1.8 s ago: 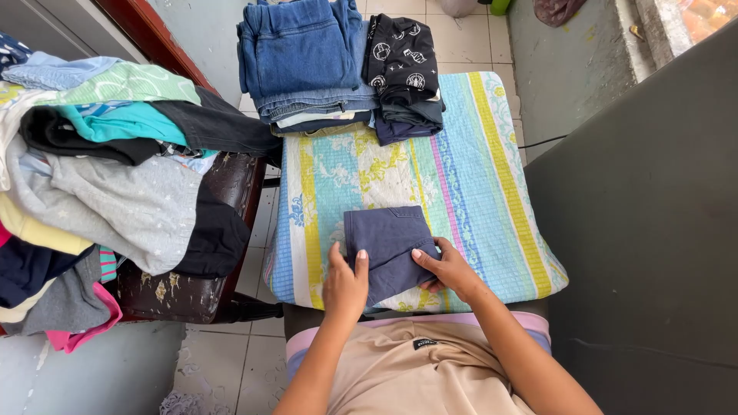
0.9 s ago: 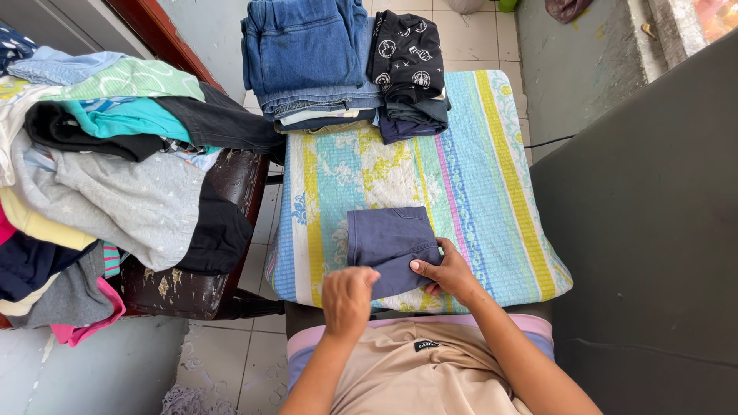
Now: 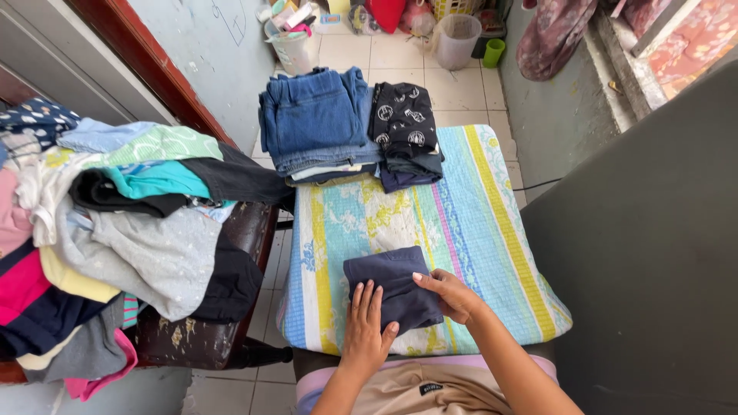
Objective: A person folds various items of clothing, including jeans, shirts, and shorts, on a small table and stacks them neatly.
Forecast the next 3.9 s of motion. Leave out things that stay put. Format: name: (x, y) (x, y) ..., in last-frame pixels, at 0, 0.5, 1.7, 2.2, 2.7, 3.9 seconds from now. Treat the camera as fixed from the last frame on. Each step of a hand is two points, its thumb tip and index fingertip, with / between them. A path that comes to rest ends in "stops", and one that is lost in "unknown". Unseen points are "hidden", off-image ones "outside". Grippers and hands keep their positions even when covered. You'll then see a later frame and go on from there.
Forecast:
dark purple-navy folded pants: (394, 288) (412, 231) (399, 99) stops
left hand: (396, 323)/(380, 288) (362, 289)/(347, 267) (354, 289)/(346, 270) (349, 291)/(343, 271) (107, 245)/(99, 237) outside
right hand: (414, 274)/(432, 284) (429, 222)/(438, 222) (395, 141)/(380, 108) (398, 152)/(381, 121) (373, 246)/(359, 229) (330, 266)/(330, 238)

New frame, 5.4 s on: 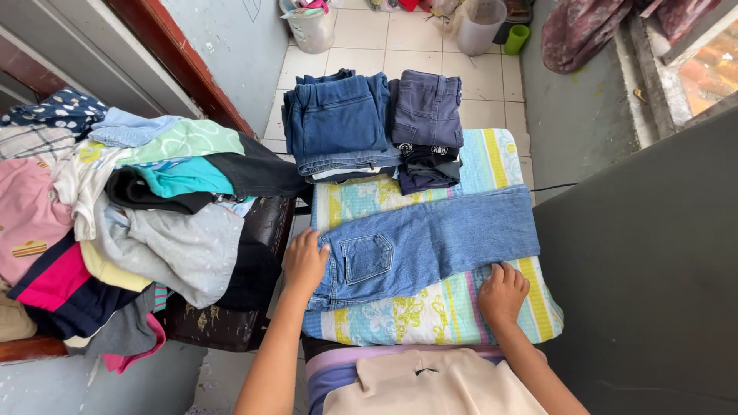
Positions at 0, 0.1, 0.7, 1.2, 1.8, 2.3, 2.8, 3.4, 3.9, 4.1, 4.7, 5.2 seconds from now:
light blue elastic-waist jeans: (421, 246) (421, 246) (413, 273) (410, 281) (409, 285) (395, 270) (402, 262) (403, 261) (407, 270) (405, 280) (403, 264) (400, 255)
left hand: (327, 245)/(318, 231) (334, 239)/(325, 225) (367, 368)/(371, 367) (328, 390)/(341, 382) (301, 284)/(276, 280) (296, 256)/(281, 254) (301, 258)/(282, 246) (297, 306)/(280, 311) (292, 329)/(292, 335) (275, 336)/(272, 335) (275, 339)/(282, 336) (276, 316)/(277, 328)
right hand: (493, 277)/(494, 266) (492, 278)/(493, 267) (536, 244)/(550, 245) (527, 265)/(541, 255) (510, 240)/(510, 222) (501, 187)/(500, 184) (485, 214)/(495, 202) (554, 298)/(548, 319) (559, 301)/(586, 300) (590, 292)/(626, 278) (553, 183)/(554, 172) (477, 214)/(511, 208)

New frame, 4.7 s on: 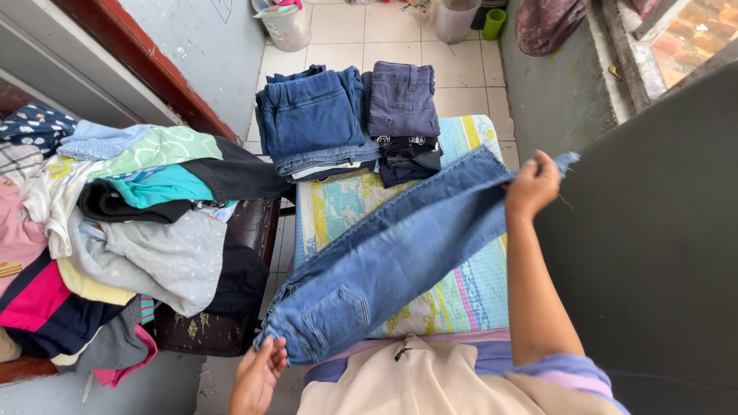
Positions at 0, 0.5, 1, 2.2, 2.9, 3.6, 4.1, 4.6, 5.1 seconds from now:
light blue elastic-waist jeans: (392, 256) (390, 248) (391, 247) (408, 256) (398, 257) (356, 267) (326, 272) (328, 270) (387, 267)
left hand: (269, 340)/(277, 337) (269, 318)/(272, 329) (271, 315)/(270, 317) (367, 270)/(364, 256) (416, 301)/(420, 279) (363, 282)/(341, 269) (269, 284)/(253, 275) (283, 291)/(268, 295) (333, 280)/(317, 282)
right hand: (537, 164)/(537, 153) (465, 200)/(498, 192) (475, 200)/(481, 214) (518, 250)/(528, 264) (499, 226)/(505, 227) (400, 308)/(390, 281) (397, 297)/(386, 263) (401, 285)/(378, 262) (468, 292)/(452, 268)

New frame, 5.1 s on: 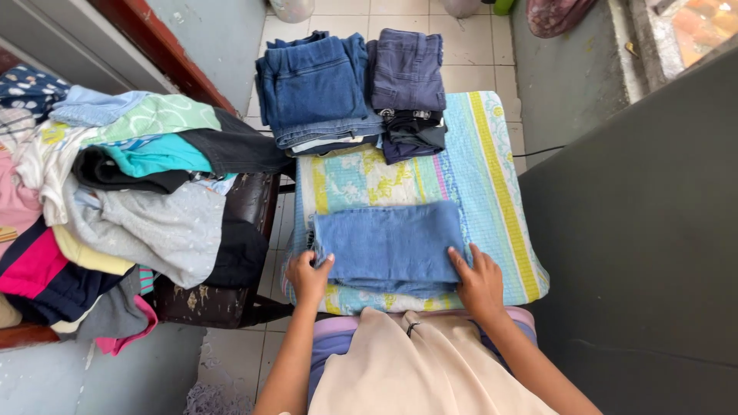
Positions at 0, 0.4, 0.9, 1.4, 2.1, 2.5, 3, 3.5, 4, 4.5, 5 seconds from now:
light blue elastic-waist jeans: (386, 247) (390, 250) (394, 250) (391, 249) (394, 252) (394, 253) (395, 254) (394, 249) (361, 240) (354, 250) (359, 253)
left hand: (331, 258)/(315, 260) (332, 252)/(317, 249) (338, 257)/(325, 255) (384, 262)/(368, 230) (405, 270)/(388, 241) (415, 281)/(401, 245) (415, 282)/(401, 246) (433, 309)/(420, 265) (407, 301)/(389, 271) (359, 280)/(365, 271) (353, 277)/(364, 273)
right hand: (466, 273)/(451, 248) (447, 275)/(429, 250) (457, 290)/(443, 253) (419, 242)/(436, 207) (443, 220)/(448, 202) (442, 219)/(446, 215) (442, 218)/(456, 203) (454, 260)/(469, 250) (339, 265)/(355, 229) (336, 251)/(329, 234) (371, 237)/(383, 214)

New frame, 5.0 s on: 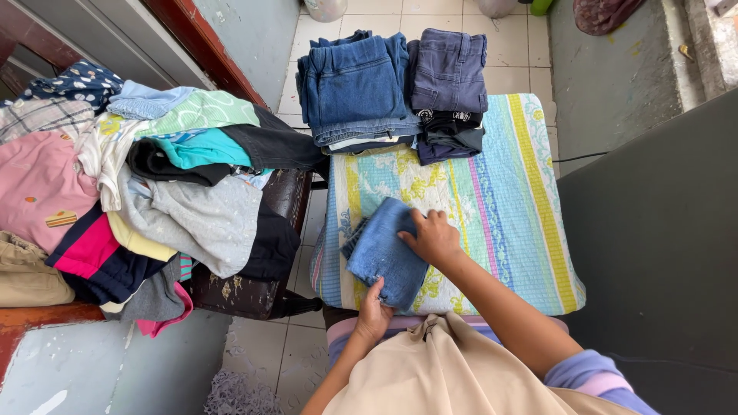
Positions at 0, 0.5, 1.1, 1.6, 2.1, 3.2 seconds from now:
light blue elastic-waist jeans: (387, 251) (409, 267) (402, 267) (404, 268) (434, 232) (422, 264)
left hand: (380, 275)/(390, 272) (376, 242)/(362, 250) (372, 241)/(362, 251) (386, 247)/(370, 255) (419, 260)/(418, 233) (380, 287)/(404, 278)
right hand: (401, 236)/(414, 214) (420, 235)/(435, 216) (409, 230)/(415, 221) (410, 228)/(414, 221) (457, 236)/(457, 192) (448, 281)/(437, 269)

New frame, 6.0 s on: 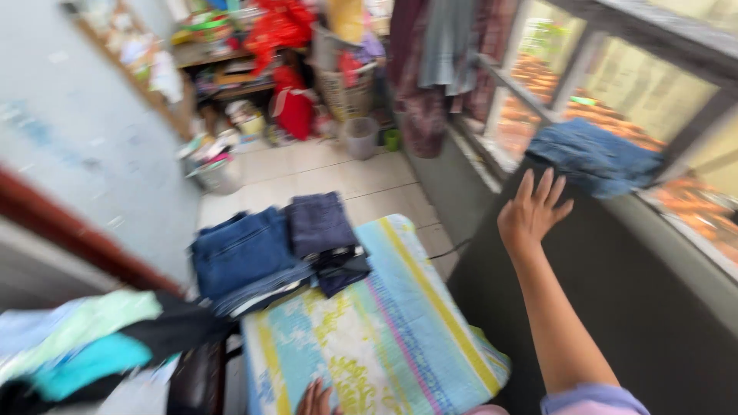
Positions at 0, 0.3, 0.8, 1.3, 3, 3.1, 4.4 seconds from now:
pale blue shirt: (9, 343) (9, 343) (9, 343) (9, 343) outside outside (351, 348)
left hand: (340, 403)/(332, 384) outside/(338, 395) outside outside outside outside outside/(301, 408)
right hand: (512, 205)/(524, 176) (366, 366)/(362, 356) (325, 370)/(325, 369) (325, 381)/(322, 374) (328, 401)/(322, 382) (331, 395)/(323, 380) (438, 340)/(446, 336)

